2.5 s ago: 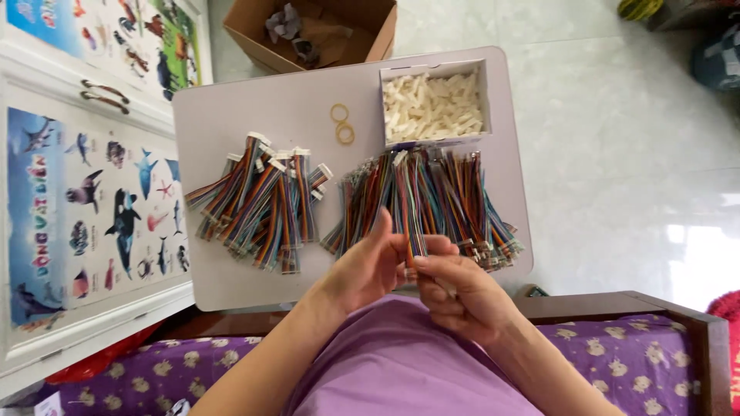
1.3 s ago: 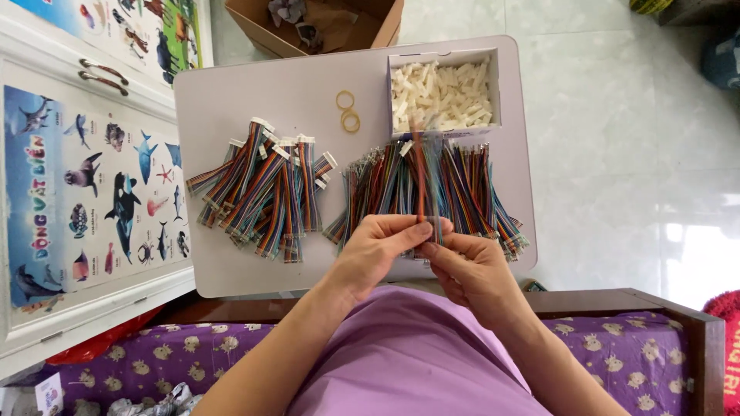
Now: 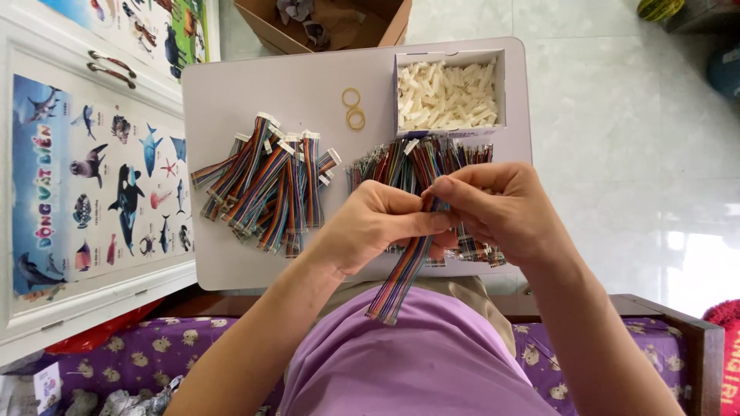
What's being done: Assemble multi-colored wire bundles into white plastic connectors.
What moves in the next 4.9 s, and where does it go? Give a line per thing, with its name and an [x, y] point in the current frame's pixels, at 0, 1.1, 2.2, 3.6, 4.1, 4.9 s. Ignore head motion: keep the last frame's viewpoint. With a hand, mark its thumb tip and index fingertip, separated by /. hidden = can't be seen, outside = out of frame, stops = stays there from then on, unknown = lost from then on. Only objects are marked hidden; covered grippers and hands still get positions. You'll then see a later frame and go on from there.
rainbow ribbon wire bundle: [410, 257] [407, 263] [379, 250] [357, 255] stops
handful of white plastic connectors: hidden [472, 220] [470, 223] [475, 245] [477, 245] [475, 227]
white plastic connector: hidden hidden [448, 210] [427, 222] [432, 224] [425, 221]
left hand: [439, 222]/[449, 222] [435, 224]/[445, 227] [413, 206]/[426, 209] [414, 231]/[412, 244] stops
right hand: [446, 182]/[431, 197] [444, 177]/[432, 203] [468, 191]/[441, 186] [442, 215]/[427, 215] [445, 217]/[431, 215] [439, 220]/[429, 217]

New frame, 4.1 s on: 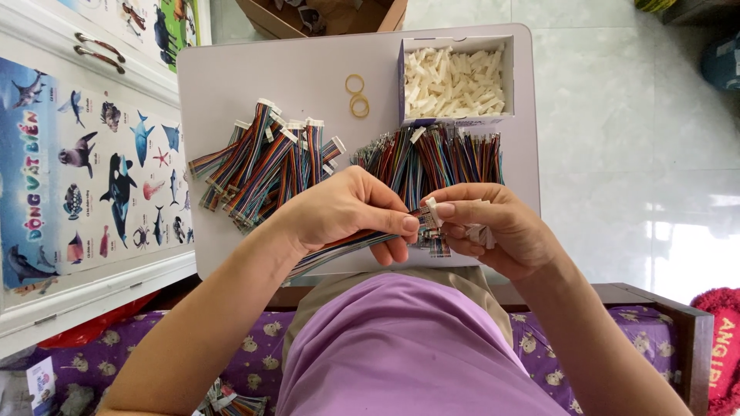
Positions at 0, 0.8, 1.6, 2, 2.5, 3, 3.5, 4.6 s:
rainbow ribbon wire bundle: [353, 243] [351, 240] [355, 239] [362, 234] [370, 211] [370, 226] [366, 229] [273, 165]
handful of white plastic connectors: [479, 233] [477, 216] [457, 207] [456, 206] [462, 196] [456, 203] [453, 204] [528, 193]
white plastic connector: [434, 211] [427, 208] [421, 206] [420, 207] [426, 190] [416, 199] [414, 202] [317, 134]
left hand: [414, 222]/[410, 237] [415, 219]/[409, 235] [415, 219]/[410, 230] [411, 215]/[410, 232] [410, 213]/[398, 226] [398, 201]/[400, 212] [397, 203]/[389, 209] [448, 238]/[442, 236]
right hand: [446, 204]/[432, 203] [440, 208]/[430, 205] [422, 209]/[418, 205] [423, 211]/[419, 206] [429, 197]/[423, 194] [424, 203]/[418, 200] [422, 207]/[417, 202] [539, 131]/[506, 158]

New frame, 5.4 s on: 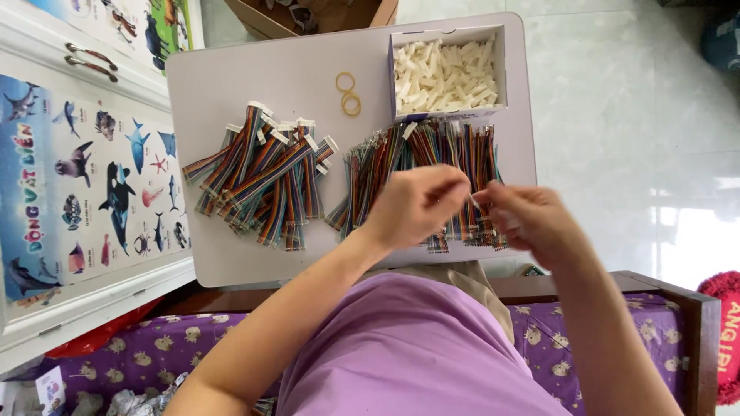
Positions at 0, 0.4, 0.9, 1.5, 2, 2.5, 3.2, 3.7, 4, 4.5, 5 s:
rainbow ribbon wire bundle: [468, 194] [448, 193] [409, 199] [411, 203] [406, 207] [409, 178] [408, 233] [407, 247] [403, 250] [401, 257] [400, 258]
handful of white plastic connectors: hidden hidden [475, 280] [469, 268] [472, 270] hidden hidden [485, 192] [485, 193] [485, 221] hidden
left hand: [464, 190]/[467, 190] [406, 160]/[437, 193] [349, 148]/[417, 162] [383, 147]/[426, 165] [385, 144]/[399, 141] [423, 206]/[433, 198] [428, 192]/[442, 197] [441, 215]/[453, 213] [441, 219]/[448, 216] [433, 213]/[445, 215] [433, 217]/[442, 218]
right hand: [501, 187]/[484, 200] [479, 245]/[468, 264] [440, 255]/[440, 274] [439, 242]/[435, 258] [447, 240]/[445, 254] [435, 232]/[428, 240] [451, 203]/[436, 218] [450, 196]/[443, 190] [441, 192]/[437, 191] [453, 178]/[434, 189] [433, 186]/[419, 198]

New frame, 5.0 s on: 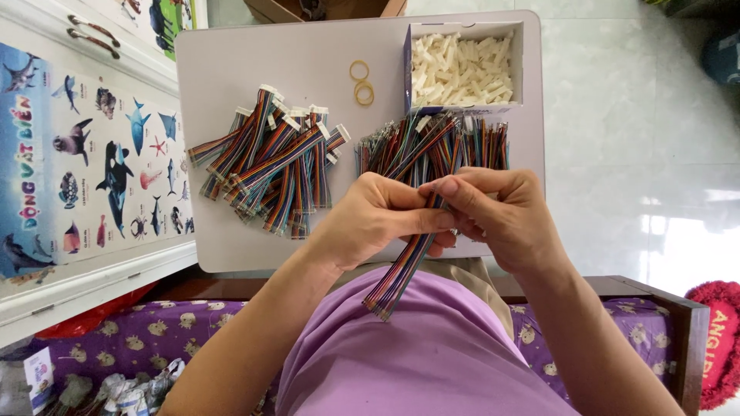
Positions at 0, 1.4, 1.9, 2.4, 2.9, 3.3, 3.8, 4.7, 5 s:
rainbow ribbon wire bundle: [408, 254] [393, 228] [391, 246] [381, 252] [370, 251] [371, 249] [372, 245] [371, 246] [373, 237]
handful of white plastic connectors: hidden [478, 214] [472, 229] [476, 242] [487, 241] [487, 241] [493, 236] [476, 214] [470, 218]
white plastic connector: hidden [467, 190] [431, 200] [430, 210] [444, 221] [442, 220] [443, 217] [436, 206] [430, 213]
left hand: [444, 214]/[453, 216] [427, 192]/[440, 193] [427, 223]/[437, 224] [428, 227]/[436, 232] [420, 231]/[422, 242] [423, 228]/[420, 241] [427, 228]/[422, 239] [425, 220]/[422, 229] [415, 221]/[416, 238]
right hand: [446, 183]/[430, 194] [484, 175]/[433, 162] [451, 193]/[443, 194] [447, 227]/[429, 217] [458, 218]/[441, 212] [457, 215]/[441, 212] [456, 218]/[443, 212] [438, 209]/[434, 206] [436, 214]/[432, 213]

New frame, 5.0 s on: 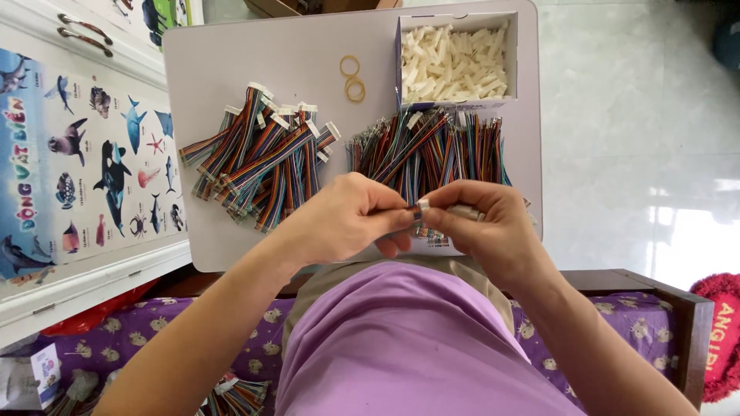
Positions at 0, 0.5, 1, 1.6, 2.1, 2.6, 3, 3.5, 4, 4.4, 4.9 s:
rainbow ribbon wire bundle: [361, 235] [361, 217] [322, 199] [273, 175] stops
rainbow ribbon wire bundle: [408, 150] [408, 150] [408, 150] [416, 159] [399, 173] [403, 169] [396, 192] [408, 245] [408, 255] [397, 223] [421, 159]
handful of white plastic connectors: [466, 213] [467, 222] [492, 203] [445, 236] [462, 236] [467, 234] [475, 228] [489, 220] hidden hidden hidden
white plastic connector: [423, 208] [424, 196] [370, 169] [302, 135] stops
left hand: [410, 216]/[411, 234] [407, 212]/[395, 222] [312, 149]/[302, 135] [390, 195]/[384, 194] [427, 225]/[442, 211] [415, 185]/[428, 186] [388, 126]/[406, 123] [448, 200]/[453, 204] [447, 202]/[458, 205] [424, 164]/[436, 168] [422, 213]/[438, 200]
right hand: [432, 209]/[428, 208] [433, 201]/[425, 198] [496, 148]/[477, 175] [422, 195]/[404, 198] [432, 227]/[426, 241] [434, 225]/[437, 245] [426, 249]/[417, 257] [462, 173]/[440, 177] [448, 174]/[431, 176] [471, 183]/[436, 185] [425, 228]/[413, 230]

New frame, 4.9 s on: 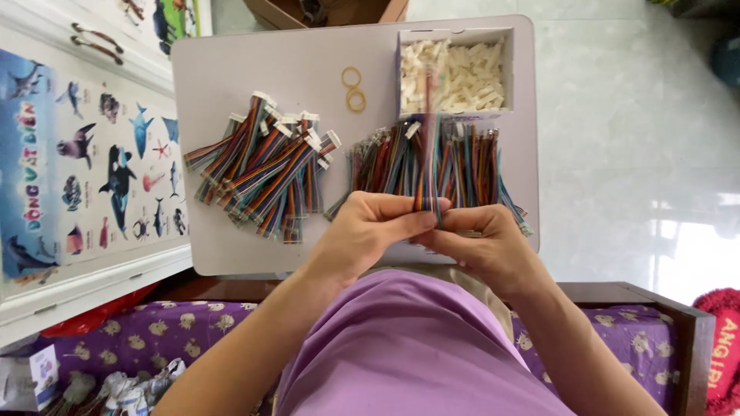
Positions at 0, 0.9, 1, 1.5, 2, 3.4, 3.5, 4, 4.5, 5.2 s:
rainbow ribbon wire bundle: [430, 168] [401, 253] [405, 257] [398, 242] [393, 235] [380, 254] [381, 255] [376, 239] [363, 244] [351, 241]
handful of white plastic connectors: hidden [474, 224] [473, 224] [472, 224] [474, 233] [443, 201] [443, 199] [451, 225] [464, 205] [476, 217]
white plastic connector: hidden hidden hidden hidden hidden hidden [437, 179] [421, 186] [420, 208] [428, 212]
left hand: [427, 220]/[442, 208] [438, 209]/[452, 206] [438, 211]/[449, 210] [430, 188]/[444, 194] [426, 191]/[438, 190] [420, 224]/[430, 227] [417, 227]/[427, 231] [415, 204]/[425, 208] [416, 223]/[421, 231] [416, 225]/[411, 236]
right hand: [429, 235]/[418, 237] [446, 177]/[422, 184] [436, 180]/[416, 186] [457, 161]/[433, 169] [459, 171]/[452, 201] [454, 184]/[430, 172] [451, 185]/[431, 169] [433, 184]/[420, 180] [442, 219]/[419, 204] [445, 210]/[424, 199]

